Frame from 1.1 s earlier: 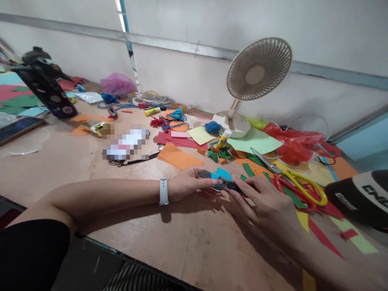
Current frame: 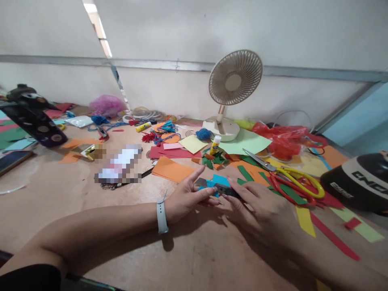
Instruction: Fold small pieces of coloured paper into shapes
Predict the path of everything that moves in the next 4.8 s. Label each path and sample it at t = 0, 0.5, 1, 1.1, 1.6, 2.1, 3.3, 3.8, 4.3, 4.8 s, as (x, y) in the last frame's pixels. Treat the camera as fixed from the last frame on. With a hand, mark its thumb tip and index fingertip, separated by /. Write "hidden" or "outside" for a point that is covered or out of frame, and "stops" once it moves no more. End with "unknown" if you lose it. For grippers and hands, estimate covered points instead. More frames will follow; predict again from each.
small blue paper piece: (212, 186) (212, 183) (211, 183) (211, 183) (210, 181) (208, 183) (216, 211) (217, 208) (219, 190) (216, 187)
red-handled scissors: (223, 190) (225, 188) (225, 187) (225, 186) (224, 185) (256, 174) (275, 187) stops
left hand: (218, 188)/(207, 167) (220, 186)/(219, 200) (219, 185)/(219, 198) (218, 184)/(218, 196) (220, 184)/(218, 196) (220, 184)/(215, 196) (228, 218)/(221, 230) (225, 211)/(211, 214) (221, 198)/(219, 192) (216, 194)/(217, 185)
right hand: (233, 197)/(230, 182) (235, 196)/(232, 184) (236, 194)/(229, 180) (235, 194)/(228, 180) (234, 193)/(225, 180) (254, 173)/(254, 172) (219, 204)/(229, 222) (219, 203)/(232, 220) (219, 189)/(224, 204) (222, 192)/(223, 189)

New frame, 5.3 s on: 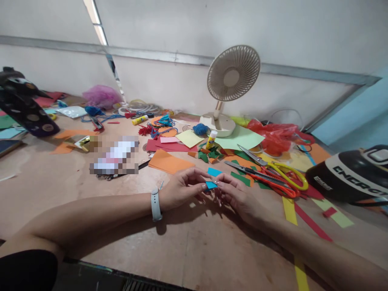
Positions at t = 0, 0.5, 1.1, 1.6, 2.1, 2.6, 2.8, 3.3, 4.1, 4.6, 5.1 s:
small blue paper piece: (211, 185) (208, 184) (211, 190) (208, 205) (212, 208) (215, 210) (214, 204) (211, 198) (220, 164) stops
orange paper sheet: (171, 162) (171, 162) (171, 162) (171, 162) (171, 162) (171, 162) (171, 162) (171, 162) (171, 162) (171, 162) (178, 170)
left hand: (210, 186)/(210, 179) (215, 187)/(210, 193) (213, 185)/(209, 200) (219, 211)/(212, 219) (221, 211)/(217, 228) (222, 213)/(216, 229) (221, 208)/(215, 222) (217, 201)/(211, 213) (212, 185)/(203, 213) (189, 177)/(193, 166) (191, 182)/(191, 169)
right hand: (214, 183)/(215, 188) (214, 184)/(218, 191) (216, 187)/(216, 200) (214, 201)/(216, 216) (221, 207)/(222, 225) (222, 210)/(222, 227) (221, 203)/(224, 223) (220, 197)/(223, 214) (216, 167)/(215, 175) (208, 180)/(208, 188) (207, 182)/(206, 187)

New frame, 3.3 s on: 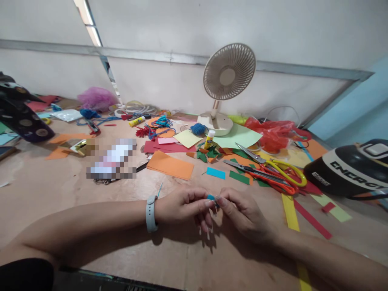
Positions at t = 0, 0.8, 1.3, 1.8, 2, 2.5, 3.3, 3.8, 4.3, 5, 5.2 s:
small blue paper piece: (211, 198) (219, 163) stops
orange paper sheet: (170, 166) (170, 166) (170, 166) (176, 171) (179, 176) (180, 179) (183, 179) (184, 178) (181, 176) (186, 175) (185, 177)
left hand: (217, 201)/(211, 214) (211, 186)/(203, 214) (188, 178)/(192, 166) (190, 183)/(190, 169) (191, 184)/(195, 166) (190, 191)/(196, 171) (190, 198)/(193, 179) (188, 194)/(187, 174) (188, 189)/(186, 172) (186, 183)/(184, 177) (189, 188)/(184, 176)
right hand: (219, 198)/(223, 214) (215, 167)/(214, 175) (207, 181)/(207, 188) (206, 182)/(205, 188) (202, 191)/(198, 174) (201, 194)/(192, 189) (194, 201)/(192, 181) (199, 187)/(194, 179) (196, 190)/(192, 181) (195, 191)/(193, 177) (196, 192)/(191, 178)

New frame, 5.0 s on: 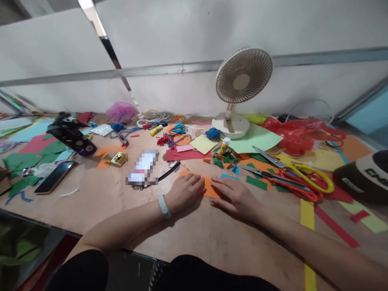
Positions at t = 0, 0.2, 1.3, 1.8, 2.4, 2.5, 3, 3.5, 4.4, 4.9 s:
orange paper sheet: (204, 185) (204, 187) (206, 187) (217, 208) (213, 192) (214, 193) stops
left hand: (205, 191)/(203, 184) (208, 195)/(203, 184) (203, 187)/(205, 182) (211, 232)/(223, 203) (202, 220)/(212, 192) (203, 206)/(210, 200) (218, 214)/(218, 205) (219, 218)/(223, 207) (223, 230)/(227, 205) (223, 230)/(228, 207)
right hand: (214, 199)/(211, 185) (215, 199)/(209, 186) (218, 192)/(211, 180) (240, 216)/(225, 213) (239, 209)/(229, 205) (240, 209)/(230, 205) (234, 208)/(230, 206) (226, 195)/(229, 200) (232, 223)/(224, 196) (230, 219)/(222, 194)

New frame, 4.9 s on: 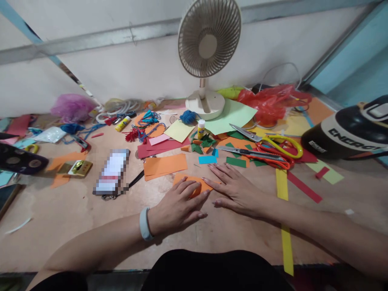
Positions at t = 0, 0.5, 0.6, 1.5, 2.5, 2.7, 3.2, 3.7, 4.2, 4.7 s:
left hand: (207, 217)/(210, 193) (207, 217)/(210, 192) (207, 217)/(210, 192) (206, 216)/(209, 191) (206, 216)/(209, 192) (207, 218)/(209, 192) (208, 225)/(207, 193) (218, 224)/(215, 189) (203, 240)/(201, 197) (204, 221)/(205, 190)
right hand: (214, 203)/(203, 180) (213, 201)/(203, 179) (214, 200)/(205, 178) (218, 204)/(208, 187) (218, 203)/(208, 187) (218, 203)/(208, 187) (225, 208)/(214, 181) (225, 206)/(214, 181) (226, 210)/(215, 184) (224, 205)/(209, 196)

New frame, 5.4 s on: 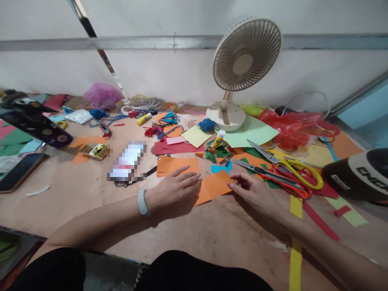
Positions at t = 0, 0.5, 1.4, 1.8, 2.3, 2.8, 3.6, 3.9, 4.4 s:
left hand: (197, 195)/(204, 185) (202, 201)/(204, 190) (201, 201)/(205, 190) (200, 200)/(206, 187) (210, 210)/(210, 183) (210, 210)/(209, 184) (209, 208)/(211, 184) (208, 210)/(207, 191) (204, 198)/(207, 189)
right hand: (228, 181)/(227, 179) (227, 188)/(219, 182) (218, 205)/(211, 200) stops

